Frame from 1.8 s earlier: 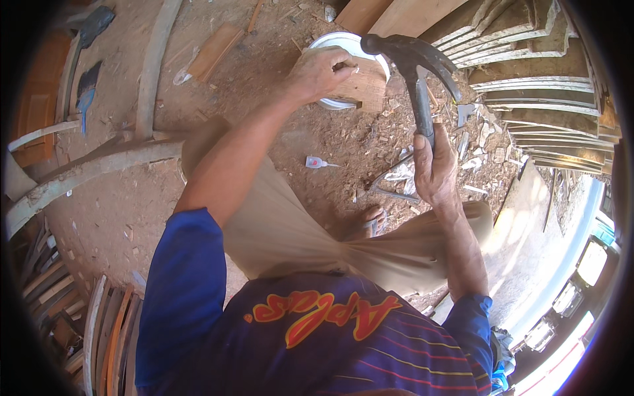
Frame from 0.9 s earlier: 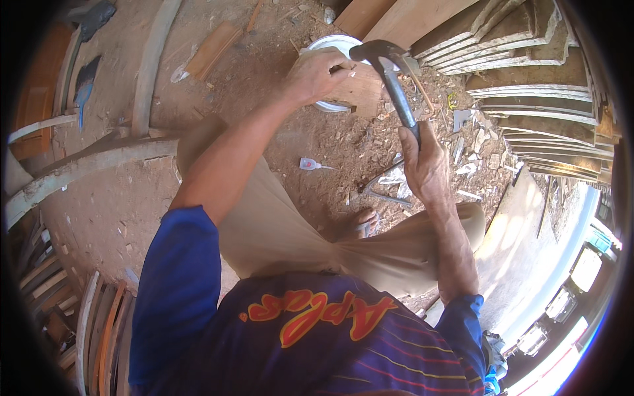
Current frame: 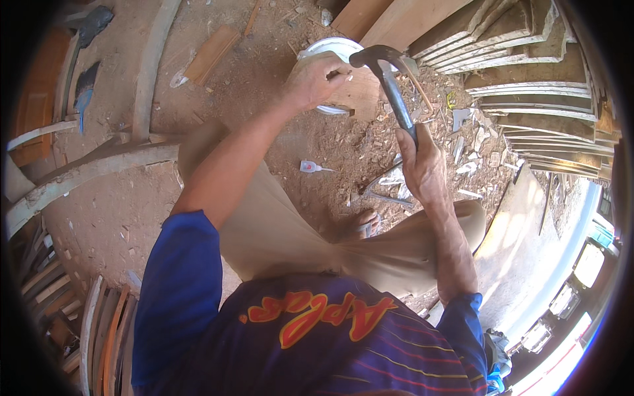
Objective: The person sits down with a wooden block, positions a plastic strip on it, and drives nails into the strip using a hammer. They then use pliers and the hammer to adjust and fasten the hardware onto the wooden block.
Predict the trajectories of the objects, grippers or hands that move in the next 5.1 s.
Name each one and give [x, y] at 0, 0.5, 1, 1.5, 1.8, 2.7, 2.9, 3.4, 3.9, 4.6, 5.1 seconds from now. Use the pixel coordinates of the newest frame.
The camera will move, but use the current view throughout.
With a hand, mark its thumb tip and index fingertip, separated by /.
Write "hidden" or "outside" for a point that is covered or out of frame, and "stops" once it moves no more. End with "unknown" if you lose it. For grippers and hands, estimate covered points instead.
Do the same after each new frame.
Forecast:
claw hammer: [392, 89] [385, 97] [409, 114] [403, 146] stops
white plastic strip: [349, 75] [347, 72] [346, 70] [348, 72] [349, 73] [347, 37] [336, 37] [334, 46] [328, 36] [342, 33] [340, 35]
long-handled pincer pliers: [382, 188] [382, 188] [382, 188] [382, 188] [382, 188] [382, 188] [382, 188] [382, 188] [382, 188] [370, 189] [360, 190]
left hand: [349, 71]/[343, 66] [346, 70]/[342, 64] [347, 73]/[345, 62] [356, 100]/[350, 60] [356, 112]/[350, 60] [341, 49]/[343, 40] [326, 41]/[328, 34] [329, 41]/[336, 32] [323, 40]/[320, 33] [339, 36]/[332, 38] [335, 38]/[331, 37]
right hand: [399, 132]/[410, 140] [396, 129]/[406, 138] [409, 133]/[414, 138] [352, 68]/[363, 68] [360, 75]/[368, 76] [341, 44]/[354, 48] [331, 46]/[342, 55] [340, 45]/[324, 54] [394, 160]/[391, 160] [368, 200]/[366, 191] [365, 191]/[358, 187]

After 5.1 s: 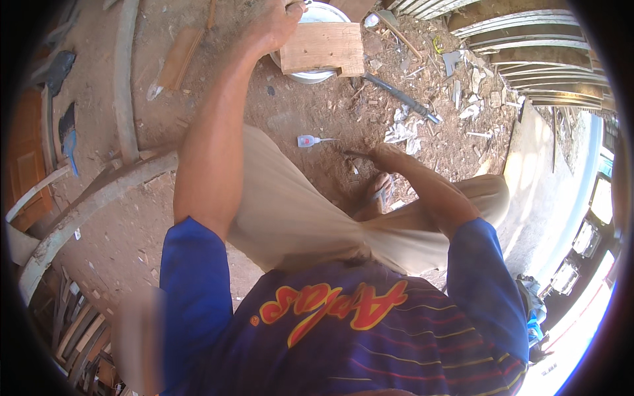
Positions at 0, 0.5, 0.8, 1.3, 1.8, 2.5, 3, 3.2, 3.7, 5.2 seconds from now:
white plastic strip: [305, 3] hidden hidden hidden hidden hidden [251, 26] [256, 24] [268, 29] [320, 30]
long-handled pincer pliers: [365, 155] [342, 141] [346, 72] [343, 82] [348, 71] [340, 54] [320, 93] [350, 138] [388, 130] [388, 130]
small nail: hidden [319, 19] [322, 29] [321, 32] hidden hidden hidden hidden hidden hidden
left hand: [301, 6]/[297, 7] [309, 16]/[304, 11] [313, 25]/[307, 22] [316, 33]/[308, 30] [320, 18]/[319, 24] [312, 7]/[313, 18] outside outside [285, 1]/[268, 8] [309, 33]/[314, 26]
right hand: [372, 157]/[364, 155] [363, 153]/[354, 154] [381, 102]/[362, 77] [368, 103]/[352, 77] [370, 94]/[352, 63] [351, 96]/[337, 69] [344, 121]/[341, 82] [371, 160]/[355, 124] [362, 71]/[370, 83] [338, 38]/[330, 25]

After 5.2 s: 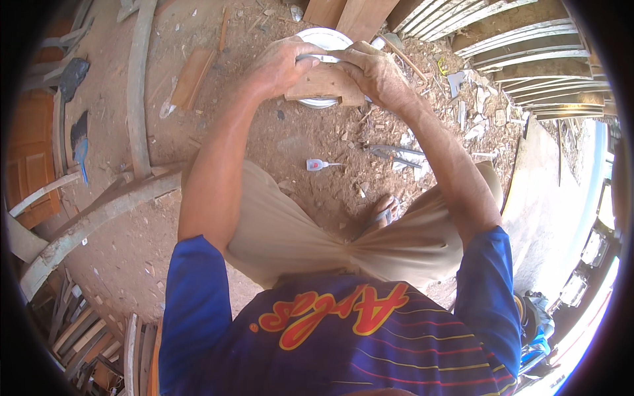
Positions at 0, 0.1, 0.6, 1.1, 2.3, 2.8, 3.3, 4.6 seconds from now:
claw hammer: [408, 137] [408, 137] [408, 137] [408, 137] [397, 112] [398, 115] [389, 114] [389, 114]
white plastic strip: [323, 57] [322, 58] [324, 59] [338, 60] [333, 62] [338, 64] [322, 47] [300, 65]
left hand: [312, 61]/[317, 54] [311, 62]/[315, 54] [320, 60]/[316, 55] [318, 60]/[313, 54] [316, 61]/[308, 59] [322, 61]/[320, 58] [324, 60]/[314, 45] [337, 108]/[332, 104]
right hand: [340, 66]/[332, 53] [339, 67]/[332, 54] [334, 66]/[329, 52] [375, 113]/[370, 107] [391, 115]/[396, 113] [393, 117]/[400, 109] [384, 116]/[383, 105] [392, 91]/[379, 100]

